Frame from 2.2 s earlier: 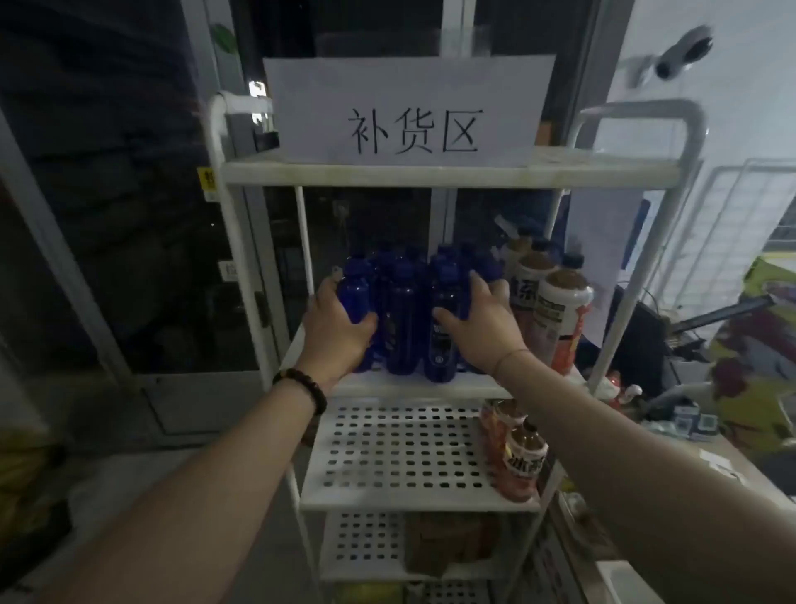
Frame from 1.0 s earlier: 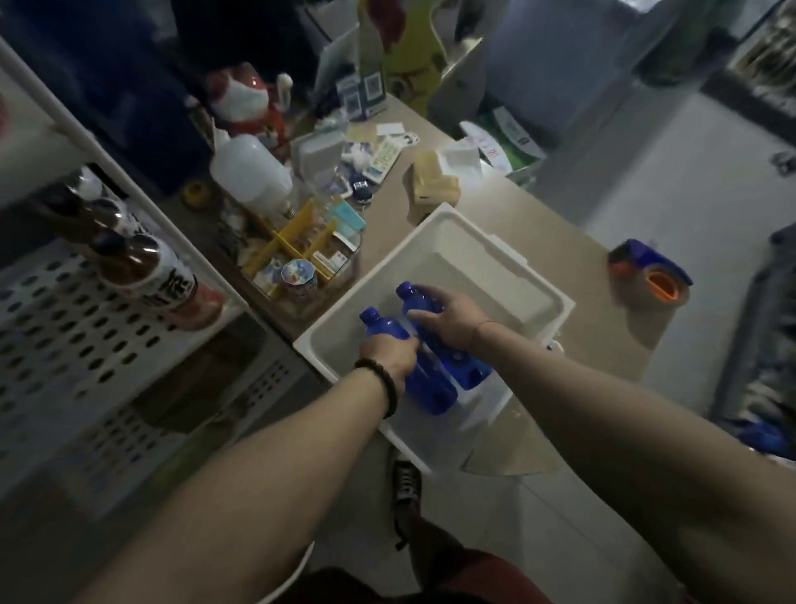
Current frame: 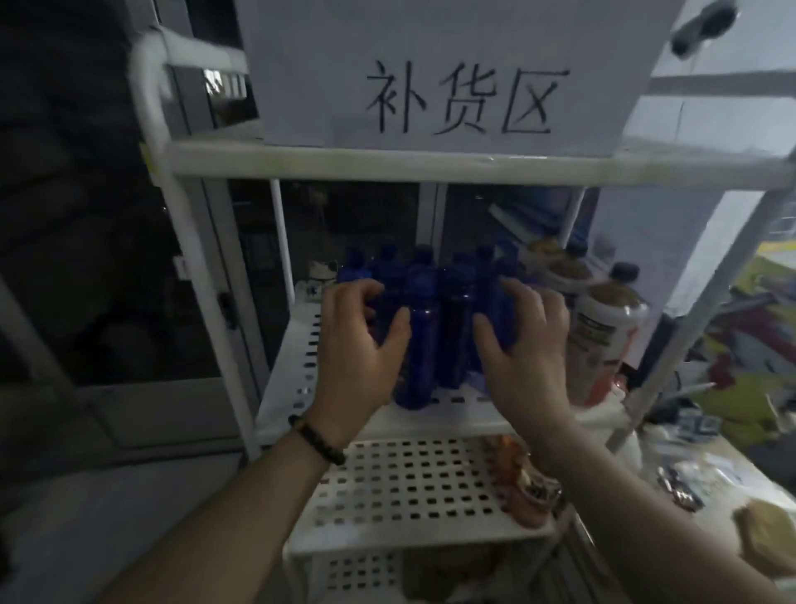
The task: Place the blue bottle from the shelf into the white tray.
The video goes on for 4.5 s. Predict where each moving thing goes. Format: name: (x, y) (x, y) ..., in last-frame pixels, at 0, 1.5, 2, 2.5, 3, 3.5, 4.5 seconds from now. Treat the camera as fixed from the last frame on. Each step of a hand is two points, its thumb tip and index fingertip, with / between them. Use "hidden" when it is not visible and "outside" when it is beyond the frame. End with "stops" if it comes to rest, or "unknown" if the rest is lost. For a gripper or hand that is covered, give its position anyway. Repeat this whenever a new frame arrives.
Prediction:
blue bottle: (418, 339) outside outside hidden hidden hidden hidden
blue bottle: (495, 318) outside hidden hidden hidden hidden hidden
blue bottle: hidden hidden hidden (401, 310) (390, 309) (528, 391) outside
blue bottle: (456, 324) (456, 324) (456, 324) (456, 324) (448, 311) (586, 408) outside
left hand: (404, 311)/(380, 290) outside outside (424, 336)/(417, 331) (417, 320)/(372, 302) (553, 421)/(522, 370) outside
right hand: (479, 320)/(502, 282) outside outside (495, 362)/(496, 339) (421, 323)/(465, 295) (575, 431)/(608, 372) outside

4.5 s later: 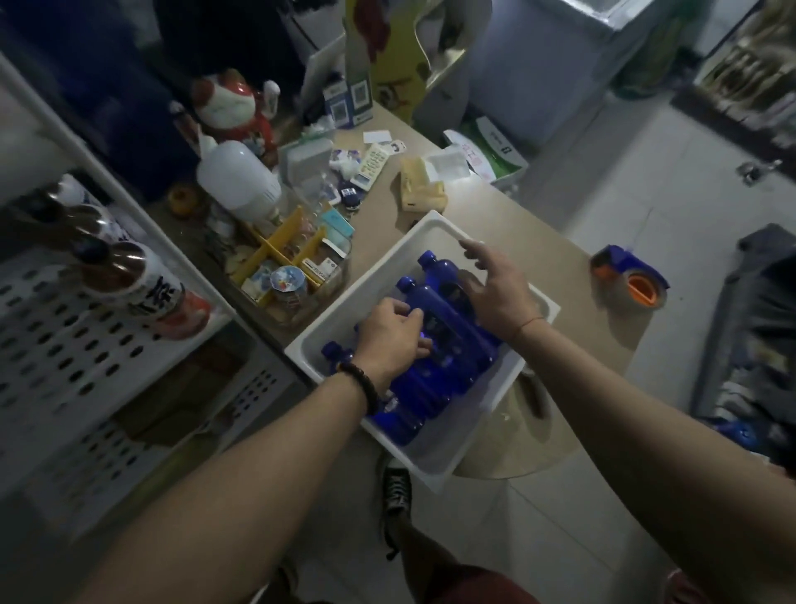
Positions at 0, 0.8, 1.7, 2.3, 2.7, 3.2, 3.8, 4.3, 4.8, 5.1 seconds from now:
blue bottle: hidden hidden hidden (391, 348) (379, 390) stops
blue bottle: hidden hidden hidden (444, 328) (429, 381) (429, 381) (429, 381) (429, 381) (429, 381) hidden
blue bottle: hidden hidden hidden hidden hidden hidden hidden hidden (374, 332) (402, 349)
blue bottle: hidden hidden hidden hidden hidden hidden hidden outside (430, 303) (458, 308)

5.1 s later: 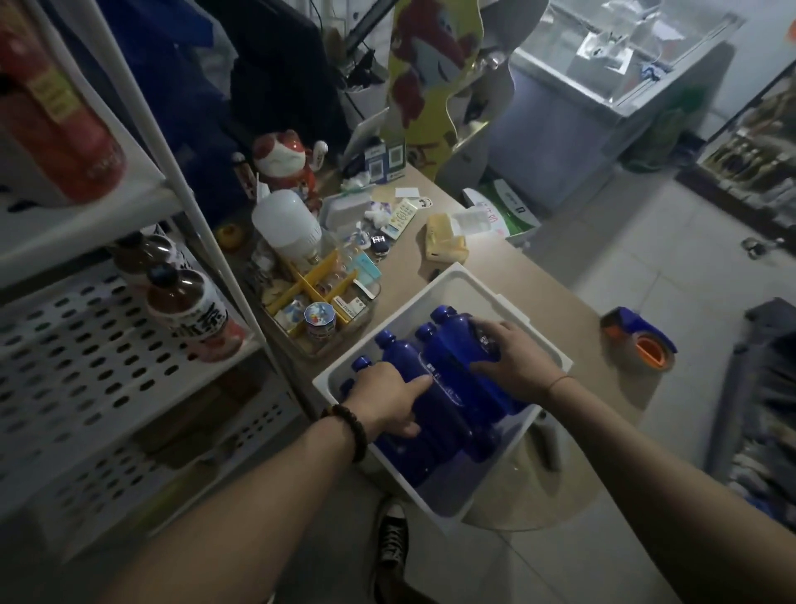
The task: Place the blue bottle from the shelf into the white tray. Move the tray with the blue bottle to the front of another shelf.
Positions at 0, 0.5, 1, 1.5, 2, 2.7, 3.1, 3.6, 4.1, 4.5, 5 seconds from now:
white plastic tray: (443, 392) (443, 392) (443, 392) (443, 392) (443, 392) (443, 392) (443, 392) (455, 390) (463, 417) outside outside
blue bottle: (479, 355) hidden hidden hidden hidden hidden hidden (653, 366) stops
blue bottle: outside outside outside outside (277, 310) (466, 393) (473, 395) stops
blue bottle: outside outside outside outside (402, 262) (472, 342) stops
left hand: (425, 406)/(410, 376) (193, 337)/(193, 349) unknown
right hand: (470, 363)/(469, 318) (356, 340)/(341, 302) unknown

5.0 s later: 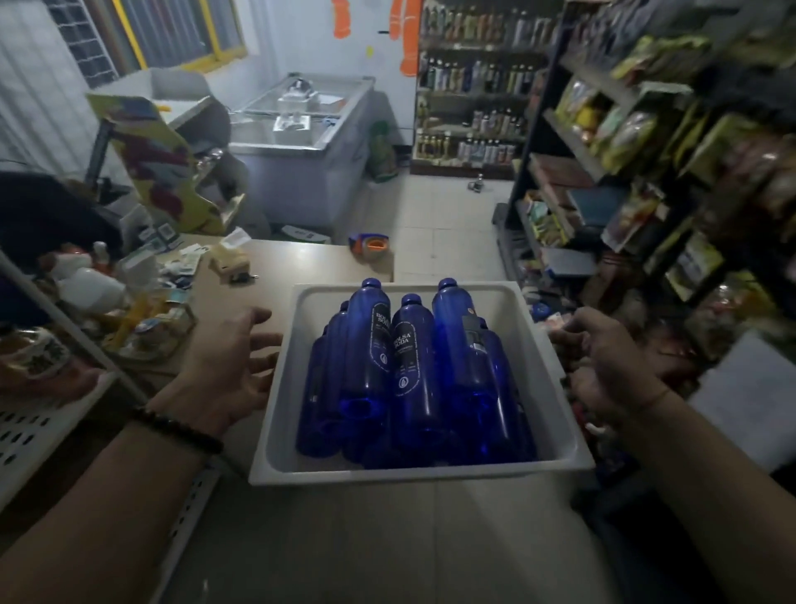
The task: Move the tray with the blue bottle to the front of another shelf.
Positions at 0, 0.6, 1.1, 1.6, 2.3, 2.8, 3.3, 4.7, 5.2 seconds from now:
white plastic tray: (417, 384) (585, 408) (522, 255) (497, 174) (475, 110) (466, 85) (457, 70) (446, 152) (443, 172)
left hand: (272, 312)/(284, 328) (476, 332)/(495, 364) (453, 186)/(457, 203) (443, 131)/(447, 136) (438, 84)/(441, 83) (437, 62)/(439, 62) (433, 54)/(435, 55) (426, 142)/(429, 143) (426, 161)/(428, 164)
right hand: (561, 328)/(550, 328) (767, 361)/(750, 368) (623, 209)/(619, 213) (563, 137)/(566, 135) (517, 86)/(521, 79) (500, 66)/(502, 63) (483, 52)/(486, 52) (463, 143)/(463, 143) (460, 164)/(459, 167)

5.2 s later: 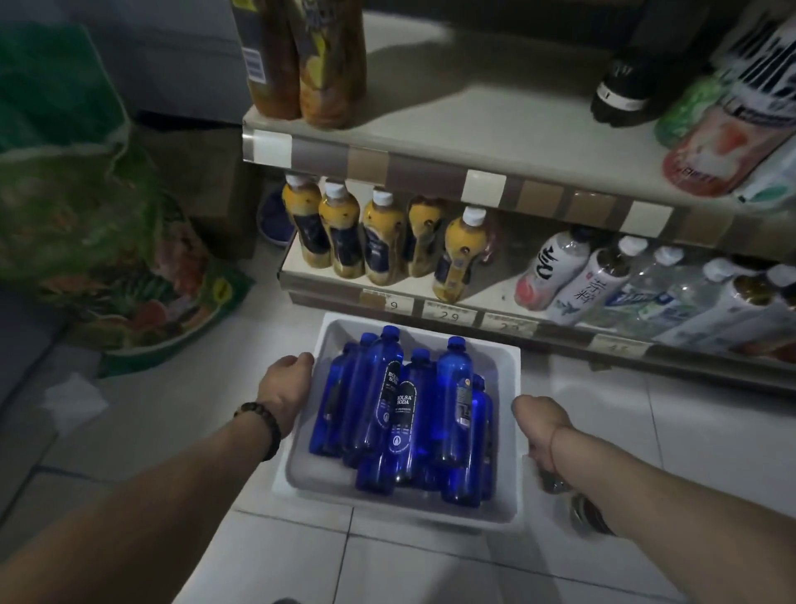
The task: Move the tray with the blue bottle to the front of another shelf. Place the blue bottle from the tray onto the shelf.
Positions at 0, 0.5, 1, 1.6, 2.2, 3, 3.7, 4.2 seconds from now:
blue bottle: (378, 392) (378, 392) (378, 392) (375, 383) (392, 373) (407, 51) (432, 39) (417, 44)
blue bottle: (453, 401) (453, 401) (453, 401) (464, 392) (456, 358) (458, 11) (461, 8) (448, 44)
left hand: (306, 358)/(319, 375) (337, 366)/(329, 379) (416, 352)/(389, 355) (407, 353)/(378, 347) (422, 371)/(410, 351) (442, 14)/outside (444, 0)/outside (440, 11)/outside
right hand: (520, 411)/(510, 420) (509, 405)/(507, 405) (447, 362)/(451, 376) (442, 383)/(458, 390) (433, 365)/(450, 345) outside outside (434, 29)/outside

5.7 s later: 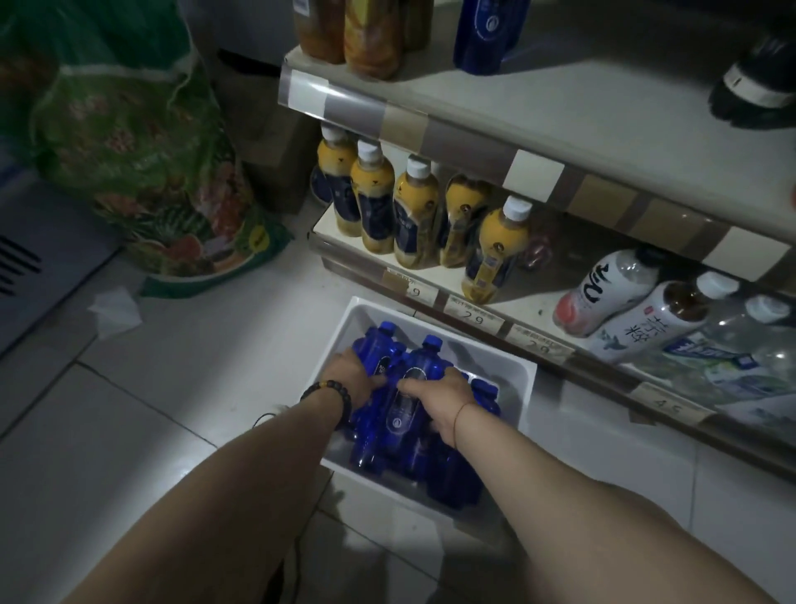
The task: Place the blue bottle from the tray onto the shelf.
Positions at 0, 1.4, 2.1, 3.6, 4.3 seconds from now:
blue bottle: (369, 367) (482, 17) (483, 16) (465, 34) (465, 34)
blue bottle: hidden hidden hidden (397, 414) (456, 143)
blue bottle: (458, 461) hidden hidden (433, 417) (552, 126)
blue bottle: (412, 392) outside outside hidden outside
left hand: (386, 378)/(361, 364) outside outside (407, 431)/(377, 393) (477, 181)/(469, 105)
right hand: (398, 381)/(429, 373) outside outside (444, 409)/(461, 419) (516, 155)/(561, 112)

